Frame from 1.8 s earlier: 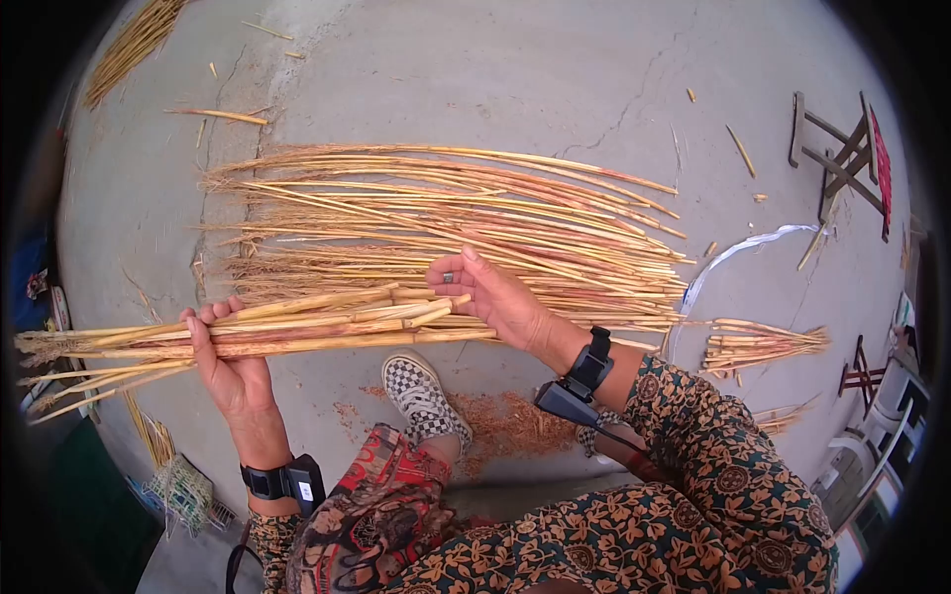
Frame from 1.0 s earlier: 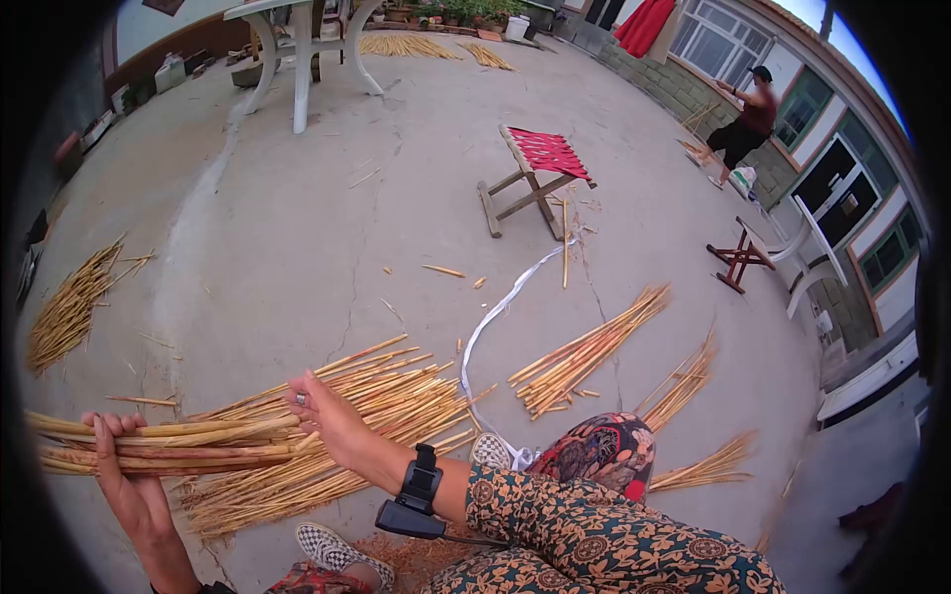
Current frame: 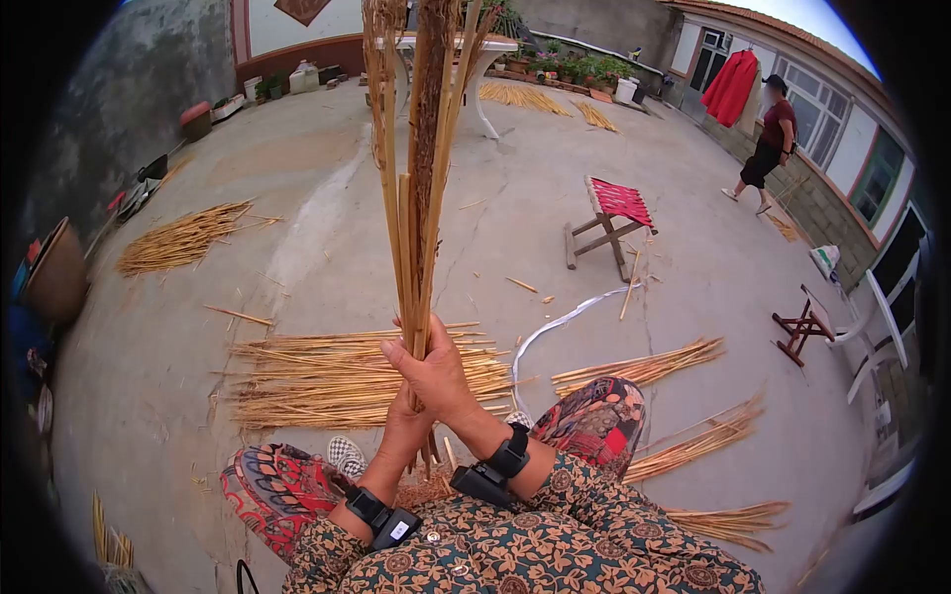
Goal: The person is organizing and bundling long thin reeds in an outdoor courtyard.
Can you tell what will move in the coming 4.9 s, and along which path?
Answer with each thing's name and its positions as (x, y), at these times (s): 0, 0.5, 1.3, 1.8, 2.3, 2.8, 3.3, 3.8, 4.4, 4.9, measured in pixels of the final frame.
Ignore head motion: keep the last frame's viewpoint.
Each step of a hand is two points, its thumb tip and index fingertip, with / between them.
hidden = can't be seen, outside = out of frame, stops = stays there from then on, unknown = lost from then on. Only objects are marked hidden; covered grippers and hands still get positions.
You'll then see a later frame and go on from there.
bundle of long dried reeds: (416, 238) (363, 277) (400, 282) (505, 281) (507, 343) (485, 342) (490, 335) (467, 342) (471, 348) (520, 339)
left hand: (444, 402)/(428, 367) (432, 417)/(419, 388) (435, 418)/(421, 393) (444, 432)/(426, 399) (342, 369)/(327, 354) (289, 371)/(310, 365) (360, 374)/(364, 370) (312, 367)/(322, 364) (275, 368)/(290, 359) (405, 409)/(389, 360)
right hand: (386, 342)/(403, 327) (375, 391)/(381, 370) (383, 385)/(396, 382) (455, 317)/(459, 327) (572, 296)/(563, 309) (574, 296)/(563, 312) (573, 306)/(559, 321) (569, 307)/(555, 321) (571, 304)/(559, 321) (549, 299)/(544, 311)

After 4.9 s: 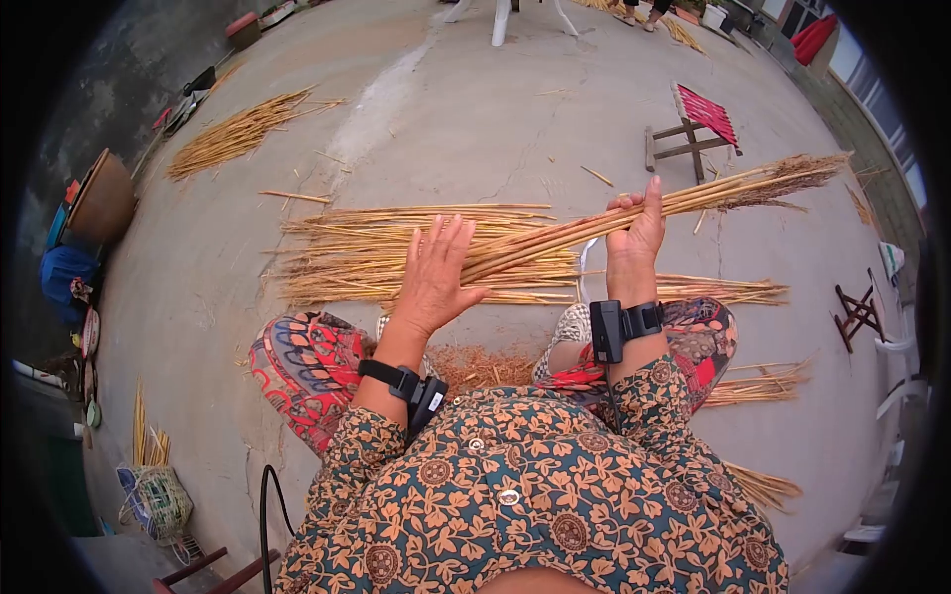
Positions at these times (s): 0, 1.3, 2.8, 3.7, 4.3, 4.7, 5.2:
bundle of long dried reeds: (624, 217) (653, 212) (632, 228) (644, 228) (628, 235) (626, 236) (620, 237)
left hand: (479, 284)/(467, 223) (478, 289)/(481, 264) (478, 289)/(472, 278) stops
right hand: (658, 179)/(649, 193) (651, 189)/(640, 204) (618, 206)/(610, 216) (614, 209)/(607, 220) (609, 214)/(604, 225) stops

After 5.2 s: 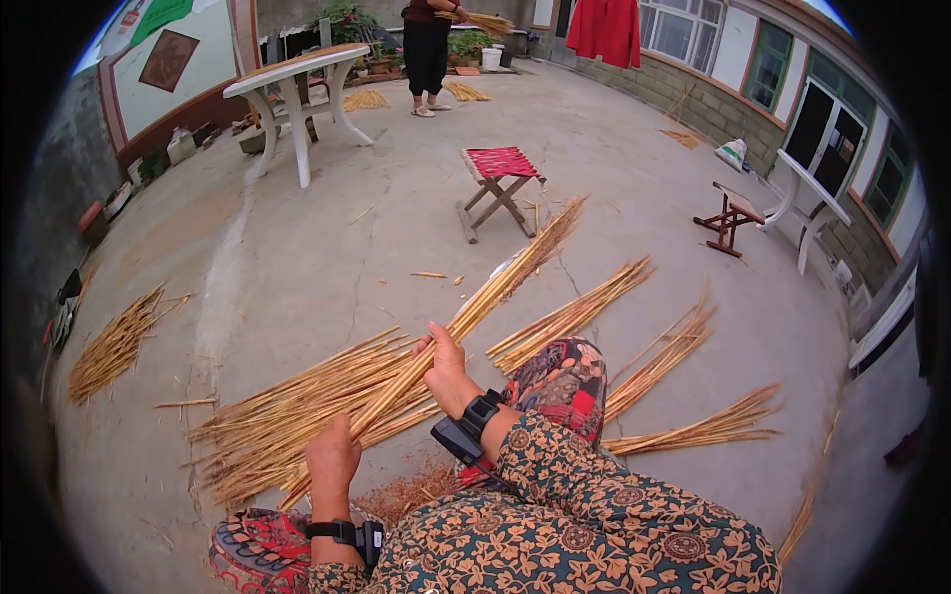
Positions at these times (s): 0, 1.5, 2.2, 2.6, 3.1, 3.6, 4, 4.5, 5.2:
bundle of long dried reeds: (450, 334) (451, 331) (433, 309) (444, 315) (447, 306) (456, 330) (461, 341) (457, 344) (454, 347)
left hand: (351, 436)/(344, 433) (348, 434)/(340, 429) (391, 434)/(376, 417) (383, 431)/(365, 393) (384, 433)/(371, 414) (388, 437)/(370, 398) stops
right hand: (432, 323)/(433, 331) (434, 312)/(432, 326) (406, 319)/(403, 326) (411, 320)/(414, 332) (410, 325)/(410, 339) (429, 325)/(426, 342) (431, 342)/(423, 357) (427, 344)/(421, 358) (424, 347)/(417, 358)

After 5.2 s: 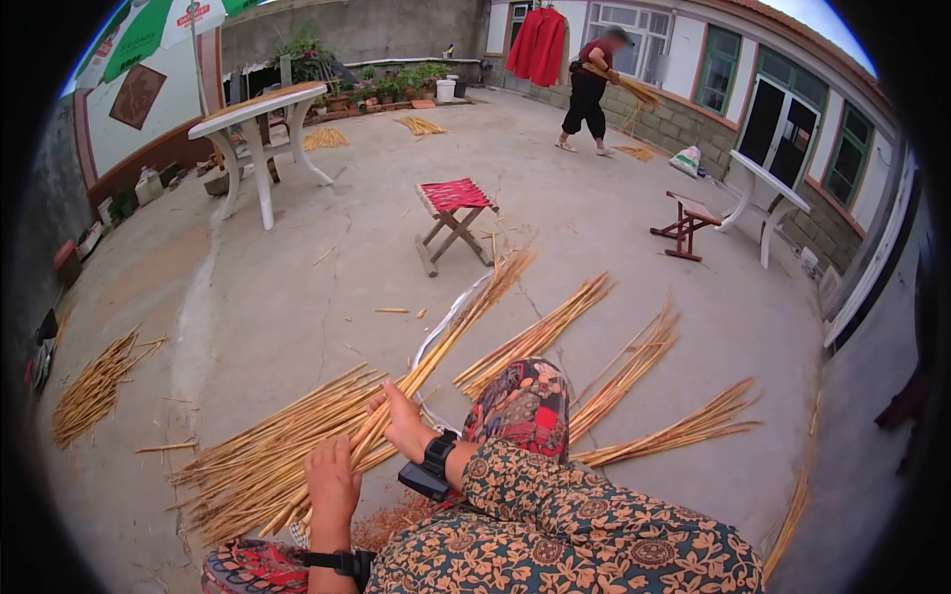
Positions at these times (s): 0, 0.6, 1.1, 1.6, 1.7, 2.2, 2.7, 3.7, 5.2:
bundle of long dried reeds: (416, 379) (426, 372) (427, 367) (415, 374) (404, 384) (386, 386) (382, 380) (373, 379) (341, 354)
left hand: (358, 473)/(343, 436) (311, 452)/(293, 440) (254, 455)/(254, 460) (235, 456)/(248, 452) (239, 458)/(255, 453) (246, 461)/(266, 447) (265, 454)/(284, 439) (266, 449)/(284, 442) (355, 464)/(342, 450)
right hand: (388, 380)/(382, 392) (399, 371)/(394, 383) (414, 353)/(411, 361) (413, 351)/(410, 361) (412, 350)/(410, 360) (410, 338)/(408, 349) (399, 339)/(398, 344) (382, 347)/(386, 339) (316, 416)/(318, 410)

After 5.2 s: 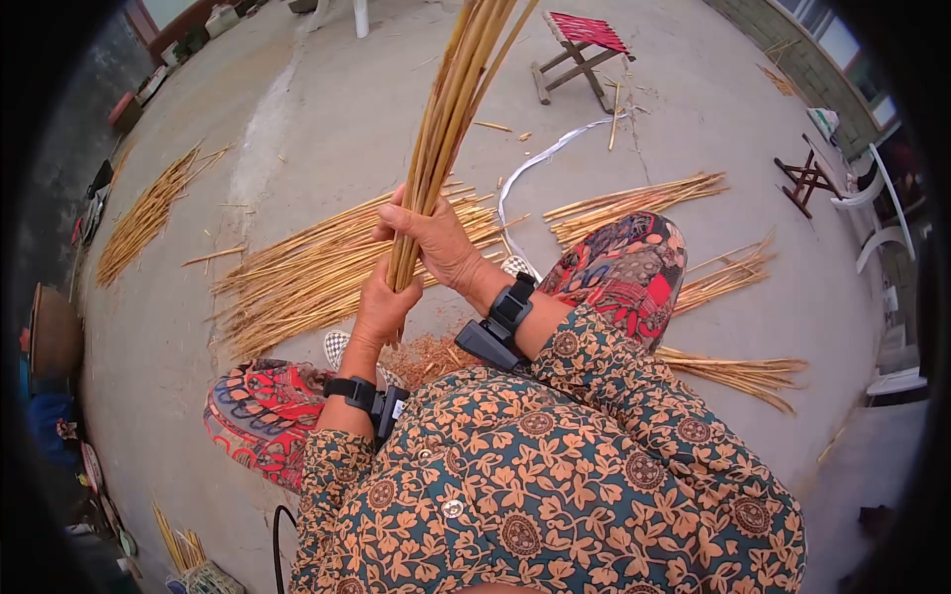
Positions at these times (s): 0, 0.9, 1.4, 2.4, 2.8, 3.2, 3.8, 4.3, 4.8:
bundle of long dried reeds: (438, 141) (436, 124) (477, 162) (507, 174) (499, 177) (485, 144) (251, 278) (239, 279) (233, 271)
left hand: (421, 280)/(409, 261) (432, 277)/(417, 253) (428, 290)/(419, 279) (409, 293)/(404, 268) (408, 291)/(403, 268) (422, 281)/(409, 258) (286, 244)/(280, 227) (277, 250)/(280, 235) (279, 251)/(283, 233)
right hand: (387, 209)/(392, 203) (390, 217)/(400, 209) (411, 220)/(411, 233) (421, 228)/(417, 235) (419, 225)/(419, 230) (422, 192)/(428, 200) (406, 225)/(408, 219) (411, 241)/(409, 227) (422, 288)/(413, 270)

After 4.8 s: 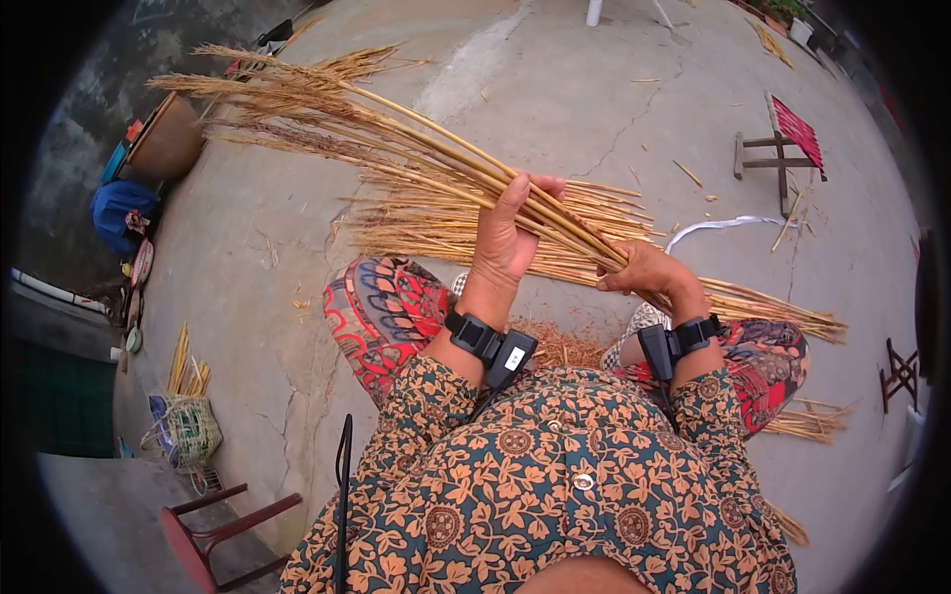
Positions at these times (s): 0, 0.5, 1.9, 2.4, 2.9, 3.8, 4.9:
bundle of long dried reeds: (446, 171) (454, 186) (478, 181) (475, 187) (490, 194) (495, 188) (501, 179)
left hand: (519, 181)/(523, 167) (497, 175)/(501, 172) (548, 196)/(537, 162) (527, 187)/(532, 177) (530, 186)/(528, 177) (551, 198)/(542, 169) (574, 212)/(568, 167)
right hand: (604, 286)/(601, 265) (602, 247)/(597, 214) (636, 252)/(636, 223) (626, 266)/(625, 226) (608, 253)/(615, 213) (613, 215)/(614, 217) (611, 234)/(610, 250)

